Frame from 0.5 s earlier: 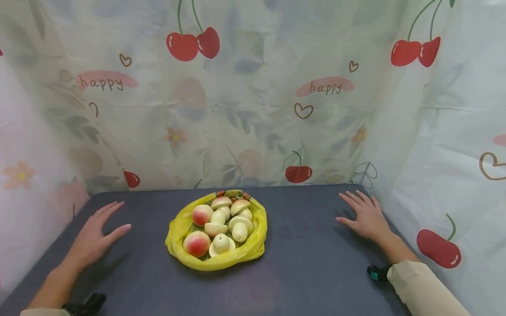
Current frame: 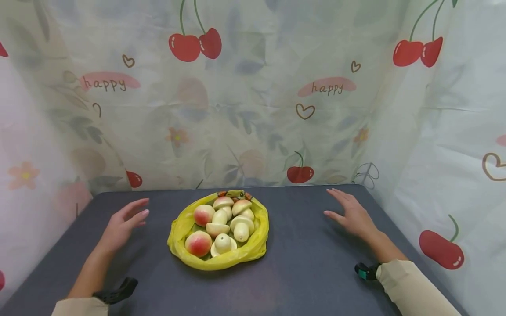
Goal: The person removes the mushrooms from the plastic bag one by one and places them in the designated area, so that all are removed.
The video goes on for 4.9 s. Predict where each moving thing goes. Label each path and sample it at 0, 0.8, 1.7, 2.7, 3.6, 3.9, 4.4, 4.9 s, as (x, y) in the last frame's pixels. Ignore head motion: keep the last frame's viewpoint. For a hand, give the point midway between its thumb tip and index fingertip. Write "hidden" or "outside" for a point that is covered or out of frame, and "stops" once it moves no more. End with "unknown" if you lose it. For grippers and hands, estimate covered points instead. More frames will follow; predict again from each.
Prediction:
cream toy mushroom with reddish cap: (242, 227) (242, 227) (242, 227) (241, 231) (246, 228) (251, 220) (262, 206) (273, 196)
left hand: (153, 203) (173, 203) (186, 217) stops
right hand: (324, 201) (297, 195) (253, 203) (236, 228) (243, 226) (249, 219) (260, 206) (269, 196)

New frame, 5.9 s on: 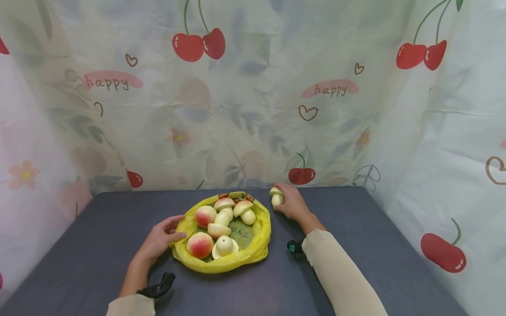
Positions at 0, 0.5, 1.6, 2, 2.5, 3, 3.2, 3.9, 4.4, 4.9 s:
cream toy mushroom with reddish cap: (225, 248) (225, 248) (225, 248) (225, 248) (225, 248) (225, 248) (223, 247) (231, 243) (241, 228) (261, 204)
right hand: (274, 195) (274, 194) (271, 202) (259, 214) (240, 227) (222, 239) (221, 240) (233, 235) (244, 219) (265, 200)

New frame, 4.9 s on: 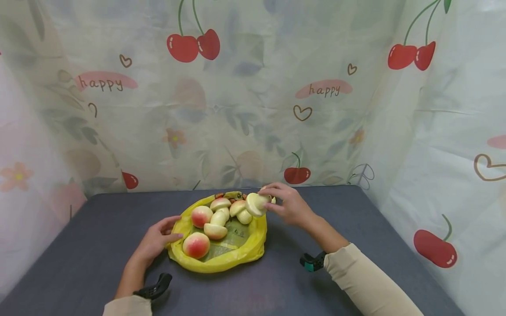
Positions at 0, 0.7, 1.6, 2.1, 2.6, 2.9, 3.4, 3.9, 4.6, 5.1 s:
cream toy mushroom with reddish cap: (257, 204) (284, 198) (291, 192) stops
right hand: (261, 200) (289, 195) (296, 194) (294, 196) (295, 195) (296, 194) (288, 195) (270, 197) (232, 201) (218, 210)

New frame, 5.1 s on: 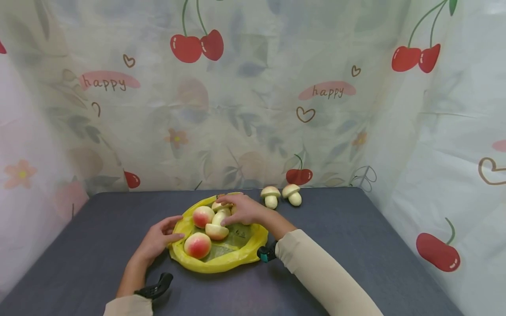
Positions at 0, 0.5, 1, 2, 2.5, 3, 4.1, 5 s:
cream toy mushroom with reddish cap: (217, 227) (217, 226) (222, 224) (250, 199) (275, 183) (294, 181) (319, 195) (312, 193)
right hand: (220, 211) (218, 218) (222, 216) (253, 195) (278, 183) (296, 181) (320, 192) (315, 192)

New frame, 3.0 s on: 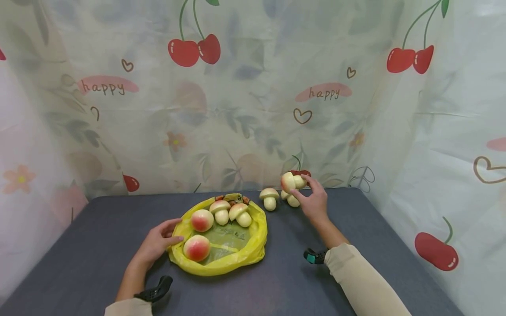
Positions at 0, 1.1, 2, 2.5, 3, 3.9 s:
cream toy mushroom with reddish cap: (293, 183) (317, 196) (311, 194) stops
right hand: (295, 182) (319, 193) (313, 193) (314, 193) (306, 191) (260, 184)

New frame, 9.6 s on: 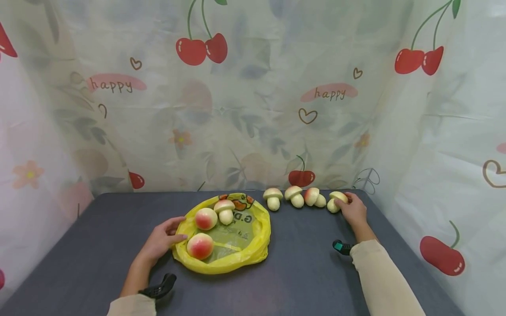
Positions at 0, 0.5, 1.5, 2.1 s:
right hand: (338, 195) (338, 196) (296, 197) (261, 195)

